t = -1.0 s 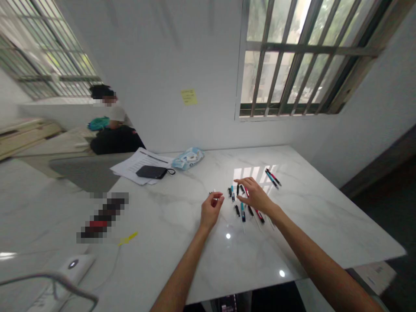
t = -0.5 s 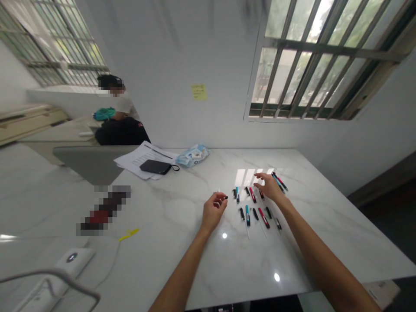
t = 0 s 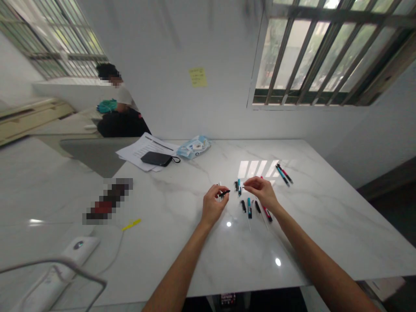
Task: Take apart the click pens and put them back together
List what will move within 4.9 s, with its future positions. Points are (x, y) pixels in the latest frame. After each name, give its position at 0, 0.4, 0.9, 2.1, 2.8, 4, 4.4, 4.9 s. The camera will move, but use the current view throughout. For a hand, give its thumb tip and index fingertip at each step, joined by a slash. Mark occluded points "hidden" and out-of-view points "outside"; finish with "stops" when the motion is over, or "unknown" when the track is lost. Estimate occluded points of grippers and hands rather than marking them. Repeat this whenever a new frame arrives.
red pen barrel: (264, 184) (264, 184) (264, 184) (264, 184) (231, 194) (232, 197) (235, 194) (237, 193)
left hand: (227, 194)/(229, 192) (233, 197)/(234, 196) (236, 198)/(236, 196) (228, 188)/(225, 182) (233, 193)/(231, 188) (237, 200)/(238, 195) stops
right hand: (244, 188)/(246, 185) (237, 195)/(239, 192) (238, 195)/(237, 192) (267, 192)/(257, 173) (238, 205)/(233, 180) (241, 193)/(240, 192) (258, 183)/(259, 180) (263, 180)/(261, 179)

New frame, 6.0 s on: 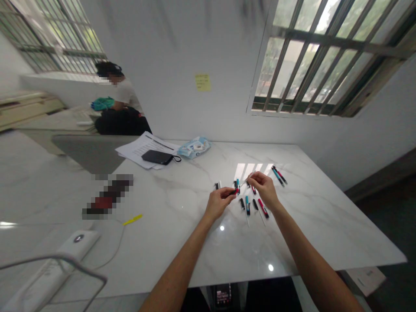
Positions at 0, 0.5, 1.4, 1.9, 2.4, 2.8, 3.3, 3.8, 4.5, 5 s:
red pen barrel: (234, 192) (233, 194) (233, 205) (234, 205) (232, 209) (235, 203) (220, 186) (223, 186) (229, 188) (231, 188)
black pen grip section: hidden hidden hidden hidden (238, 196) (248, 182) (254, 180) (251, 183) (247, 189) (246, 190)
thin white pen refill: (245, 182) (262, 181) (255, 179) (250, 178) (244, 189) (240, 190) (234, 184) (237, 186) hidden hidden
left hand: (237, 196)/(237, 191) (236, 195)/(236, 190) (242, 202)/(240, 198) (242, 202)/(240, 198) (242, 202)/(239, 194) (244, 202)/(239, 192) (226, 189)/(229, 186) (228, 191)/(232, 188) (236, 195)/(239, 191) (235, 195)/(242, 190)
right hand: (246, 179)/(250, 181) (262, 178)/(261, 179) (252, 179)/(251, 178) (250, 180)/(249, 176) (241, 197)/(239, 191) (249, 184)/(250, 182) (252, 182)/(249, 176) (248, 186)/(247, 182) (243, 191)/(244, 186) (243, 189)/(244, 188)

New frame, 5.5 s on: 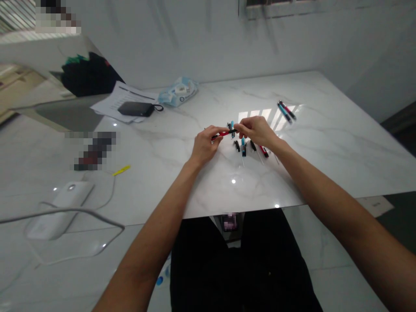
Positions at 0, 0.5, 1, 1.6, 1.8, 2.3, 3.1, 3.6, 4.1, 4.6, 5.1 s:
red pen barrel: (222, 134) (222, 134) (223, 134) (224, 134) (225, 134) (223, 132) (219, 136) (219, 137) (223, 129) (278, 98) (281, 108)
black pen grip section: (234, 131) (234, 130) (234, 131) (235, 130) (236, 131) (232, 129) (227, 134) (229, 136) (236, 128) (284, 106) (284, 112)
left hand: (222, 137)/(230, 131) (222, 137)/(230, 131) (223, 138)/(231, 131) (223, 138)/(231, 131) (224, 138)/(231, 131) (223, 135)/(225, 123) (219, 125)/(218, 120) (217, 126)/(214, 120) (213, 125)/(212, 119) stops
right hand: (233, 126)/(239, 135) (233, 128)/(239, 133) (234, 130)/(237, 132) (234, 128)/(237, 130) (235, 126)/(243, 134) (231, 126)/(236, 130) (225, 134)/(231, 135) (230, 139)/(233, 138) (238, 129)/(238, 130) (284, 108)/(286, 108) (283, 118)/(286, 115)

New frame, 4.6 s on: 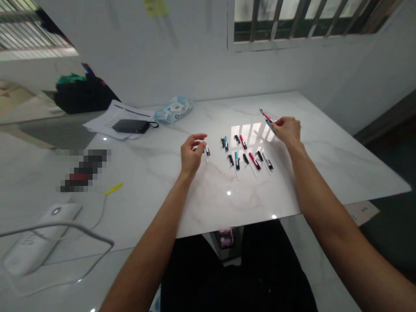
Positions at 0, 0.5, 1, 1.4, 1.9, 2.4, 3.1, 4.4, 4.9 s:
red pen barrel: (266, 117) (270, 125) stops
black pen grip section: (272, 123) (272, 128) (272, 134) stops
black pen grip section: (237, 139) (237, 139) (237, 139) (237, 139) (220, 144) (209, 148) (207, 147) (212, 151) (213, 152)
small silver pen tip: hidden hidden hidden hidden hidden hidden (230, 138) (220, 150) (220, 150)
left hand: (206, 144)/(206, 137) (206, 144)/(207, 139) (206, 144)/(207, 140) (207, 145)/(208, 140) (218, 145)/(215, 142) (212, 145)/(212, 140) (210, 144)/(209, 140) (222, 151)/(219, 151) (223, 152)/(220, 150)
right hand: (272, 125)/(275, 125) (273, 133)/(275, 130) (242, 146)/(233, 131) (241, 145)/(233, 133) (225, 150)/(212, 135) (230, 136)/(228, 131) (235, 138)/(229, 138) (218, 151)/(223, 148) (218, 151)/(224, 149)

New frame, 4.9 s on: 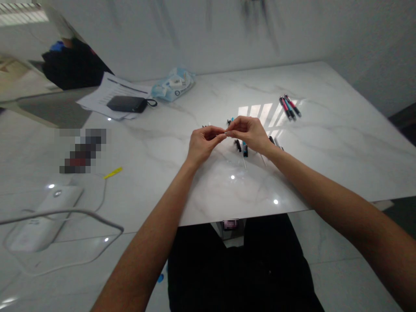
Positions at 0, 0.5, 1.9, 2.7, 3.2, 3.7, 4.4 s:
black pen grip section: (217, 135) (219, 135) (200, 129) (206, 132) (213, 132) stops
left hand: (229, 135)/(225, 134) (230, 135)/(225, 133) (210, 126)/(207, 124) (220, 129)/(216, 128) (226, 132)/(222, 131) stops
right hand: (223, 134)/(230, 132) (226, 131)/(231, 139) (217, 145)/(213, 144) (221, 137)/(220, 139) (223, 130)/(221, 129) (221, 129)/(223, 132) (222, 130)/(223, 133)

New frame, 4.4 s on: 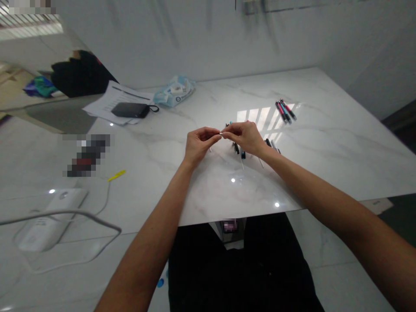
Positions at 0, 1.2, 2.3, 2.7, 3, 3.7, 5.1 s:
black pen grip section: (212, 135) (214, 136) (216, 139) (216, 139) (214, 139) (204, 132) (205, 130)
red pen barrel: (248, 125) (248, 125) (248, 125) (248, 125) (248, 125) (248, 125) (216, 139)
left hand: (225, 136)/(219, 134) (228, 141)/(220, 134) (227, 139)/(221, 135) (228, 139)/(221, 135) (226, 138)/(222, 139) (202, 121)/(206, 122) (213, 129)/(216, 131)
right hand: (220, 133)/(221, 136) (222, 136)/(222, 137) (224, 136)/(228, 142) (223, 135)/(229, 142) (221, 138)/(231, 145) (245, 128)/(241, 107) (240, 130)/(240, 132)

